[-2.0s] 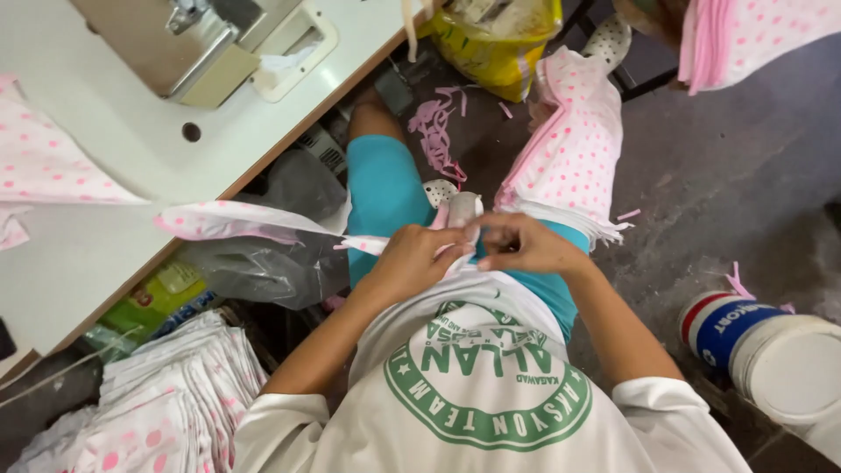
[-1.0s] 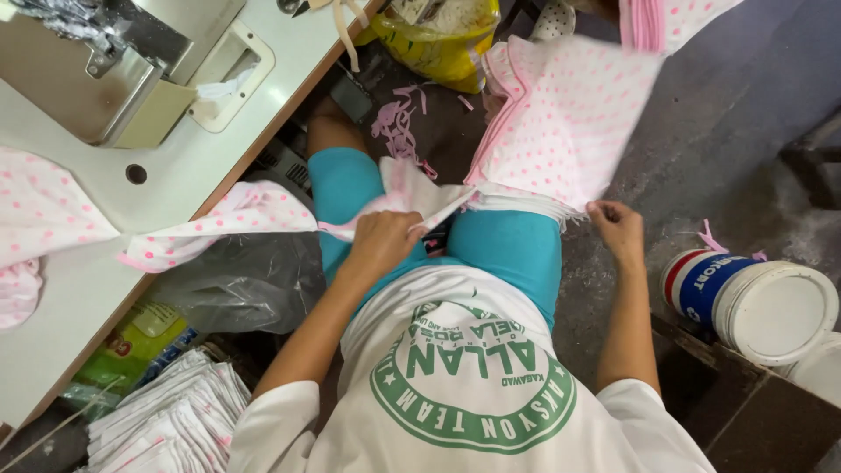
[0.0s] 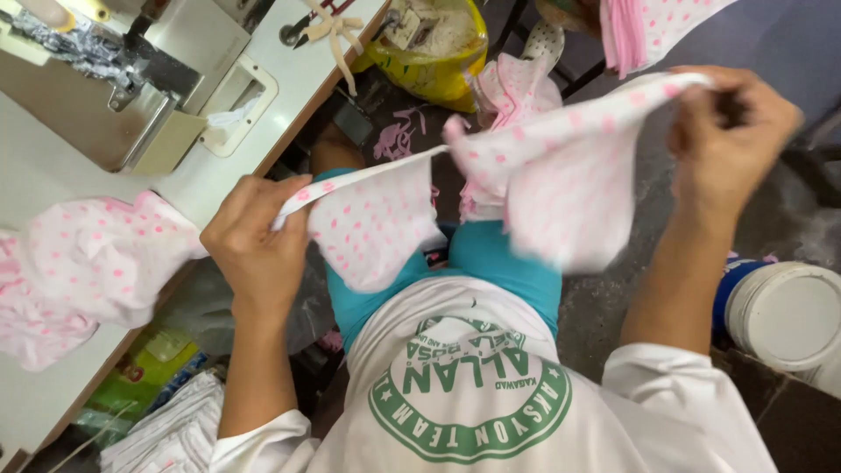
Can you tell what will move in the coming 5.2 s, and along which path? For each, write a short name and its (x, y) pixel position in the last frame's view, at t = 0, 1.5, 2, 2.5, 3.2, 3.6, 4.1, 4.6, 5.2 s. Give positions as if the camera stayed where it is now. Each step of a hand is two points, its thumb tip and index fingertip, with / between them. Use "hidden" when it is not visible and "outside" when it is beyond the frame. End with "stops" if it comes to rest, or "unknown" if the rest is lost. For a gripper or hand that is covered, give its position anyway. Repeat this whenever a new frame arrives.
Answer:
chain of pink-dotted fabric pieces: (381, 217) (404, 241) (309, 227) (436, 133) (380, 218) (411, 244) (436, 122) (361, 192) (404, 269)
dark thread snips: (729, 108) (519, 167) hidden hidden (519, 196) (479, 260) (539, 225) (582, 200) (486, 251)
left hand: (298, 184)/(306, 178) (274, 291)/(256, 286) (360, 265)/(319, 273) (358, 138)/(352, 130) (408, 241)/(412, 234) (433, 284)/(442, 274) (333, 153)/(339, 141) (397, 230)/(397, 229) (374, 284)/(356, 277)
right hand: (687, 83)/(681, 80) (502, 186)/(508, 184) unknown

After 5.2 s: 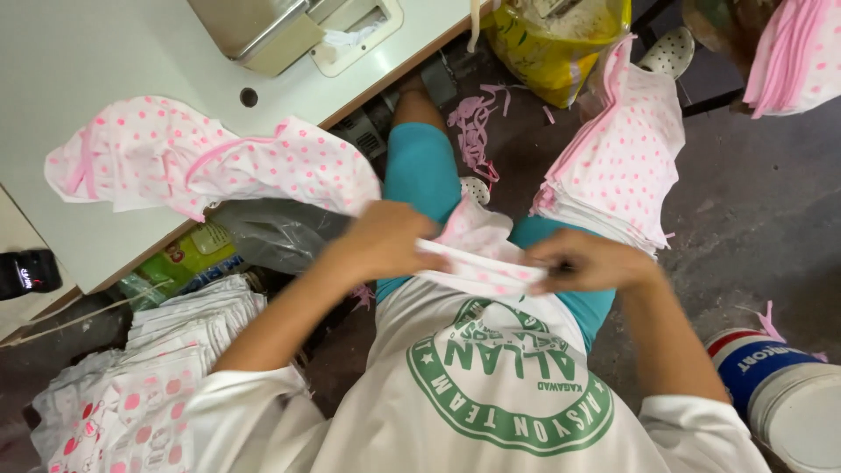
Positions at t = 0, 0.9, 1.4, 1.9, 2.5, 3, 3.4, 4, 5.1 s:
chain of pink-dotted fabric pieces: (473, 256) (466, 162) (281, 168) (641, 202) (431, 148) (429, 183) (488, 233) (550, 136) (529, 235)
dark thread snips: (562, 267) (686, 246) (532, 212) outside (669, 250) (569, 205) (558, 294) hidden (569, 288)
left hand: (442, 262)/(423, 248) (476, 200)/(477, 193) (480, 236)/(486, 227) (403, 152)/(376, 148) (469, 206)/(469, 204) (485, 258)/(488, 257) (444, 215)/(424, 213) (462, 98)/(410, 114) (529, 285)/(536, 293)
right hand: (538, 292)/(527, 283) (673, 230)/(679, 227) (512, 230)/(502, 207) outside (658, 236)/(668, 235) (533, 209)/(530, 191) (538, 329)/(537, 320) outside (551, 316)/(537, 291)

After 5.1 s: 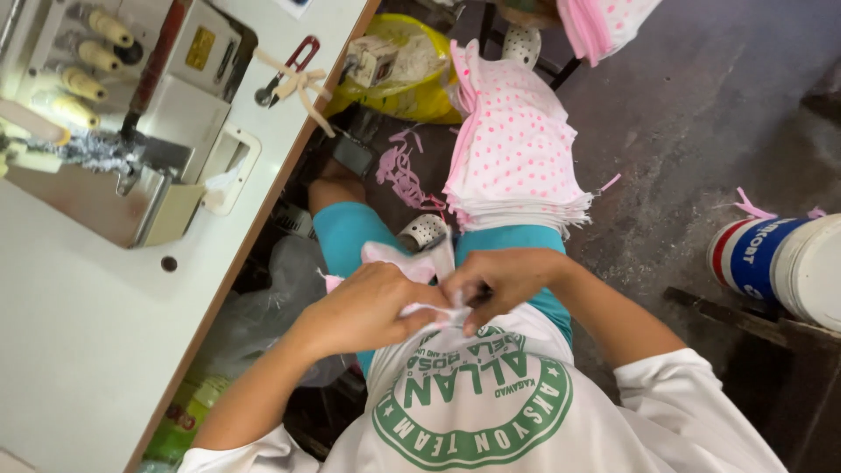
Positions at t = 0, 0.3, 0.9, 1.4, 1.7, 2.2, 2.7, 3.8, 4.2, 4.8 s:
chain of pink-dotted fabric pieces: (414, 269) (512, 208) (541, 100) hidden hidden hidden hidden hidden hidden hidden
stack of pink-dotted fabric pieces: (513, 145) (513, 145) (513, 145) (519, 126) (520, 135) outside outside outside stops
dark thread snips: (473, 294) (653, 140) (616, 172) (662, 109) (699, 59) outside outside (292, 42) (282, 54) (283, 50)
left hand: (429, 313)/(442, 315) (424, 158)/(435, 147) (470, 179)/(476, 172) (491, 126)/(447, 129) (492, 152)/(476, 172) outside outside (357, 265)/(352, 253) (351, 266)/(347, 256) (340, 267)/(339, 259)
right hand: (468, 327)/(449, 310) (606, 161)/(614, 155) (589, 167)/(592, 160) (548, 150)/(565, 155) (559, 180)/(552, 207) outside outside (315, 40)/(291, 26) (301, 51)/(282, 48) (306, 33)/(284, 47)

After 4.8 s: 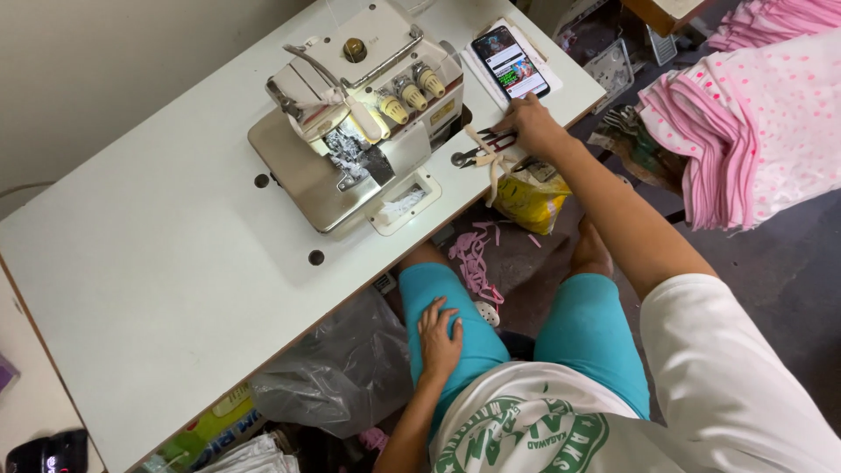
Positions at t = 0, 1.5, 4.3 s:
stack of pink-dotted fabric pieces: (775, 118) outside (708, 164)
left hand: (459, 319)/(458, 312) outside (417, 429)/(376, 324)
right hand: (515, 130)/(494, 134) (775, 193)/(778, 185) (571, 165)/(596, 147)

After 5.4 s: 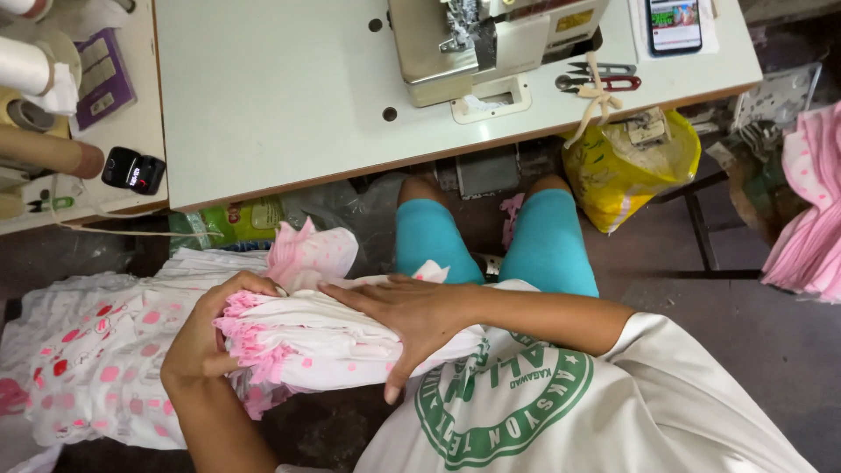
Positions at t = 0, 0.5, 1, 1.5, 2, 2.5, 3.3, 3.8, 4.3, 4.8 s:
bundle of pink-dotted fabric pieces: (335, 335) (383, 274) (423, 253) (422, 260) (424, 258) (439, 262) stops
single pink-dotted fabric piece: hidden hidden hidden hidden hidden hidden (447, 212) (449, 202) (384, 171) (373, 112)
left hand: (256, 356)/(275, 297) (346, 176)/(349, 133) (367, 272)/(351, 274) (364, 285)/(349, 290) (384, 249)/(366, 227) (473, 178)/(471, 181) (486, 183)/(482, 181) (470, 150)/(469, 145) (318, 112)/(314, 108) (238, 72)/(239, 67)
right hand: (390, 391)/(323, 283) (424, 260)/(419, 238) (470, 248)/(468, 226) (475, 259)/(484, 225) (462, 249)/(469, 223) (518, 219)/(513, 208) (483, 168)/(482, 162) (485, 184)/(481, 184) (469, 218)/(466, 211) (486, 119)/(485, 119)

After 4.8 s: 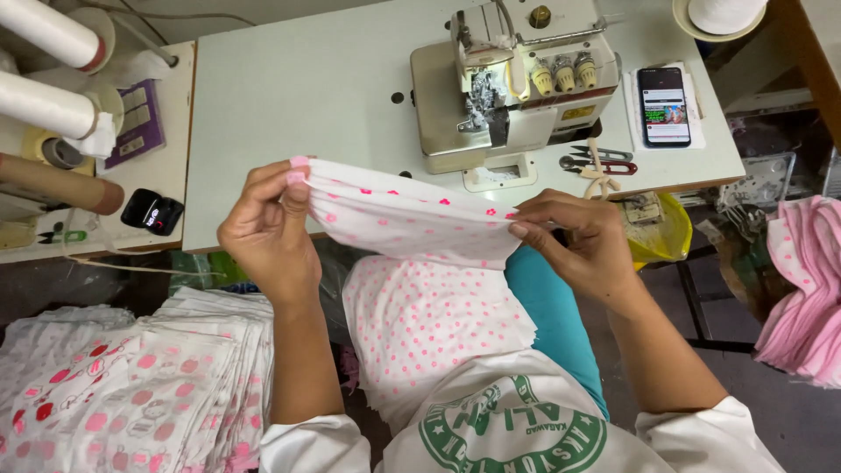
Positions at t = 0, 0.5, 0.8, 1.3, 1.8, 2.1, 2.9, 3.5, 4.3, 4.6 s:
single pink-dotted fabric piece: (414, 217) (465, 225) (436, 208) (459, 191) (475, 197) (452, 172) (419, 169) (410, 129) (392, 156) (392, 156)
left hand: (303, 180)/(302, 173) (359, 179)/(352, 169) (369, 95)/(360, 91) (469, 122)/(466, 123) (492, 135)/(486, 116) (444, 106)/(437, 86) (470, 142)/(457, 112) (434, 74)/(424, 49) (469, 244)/(468, 231) (473, 254)/(470, 254)
right hand: (513, 228)/(511, 226) (543, 223)/(553, 220) (520, 236)/(542, 218) (489, 177)/(497, 169) (513, 155)/(514, 154) (485, 170)/(490, 170) (485, 210)/(486, 212) (484, 139)/(497, 168) (484, 323)/(482, 319) (501, 272)/(497, 267)

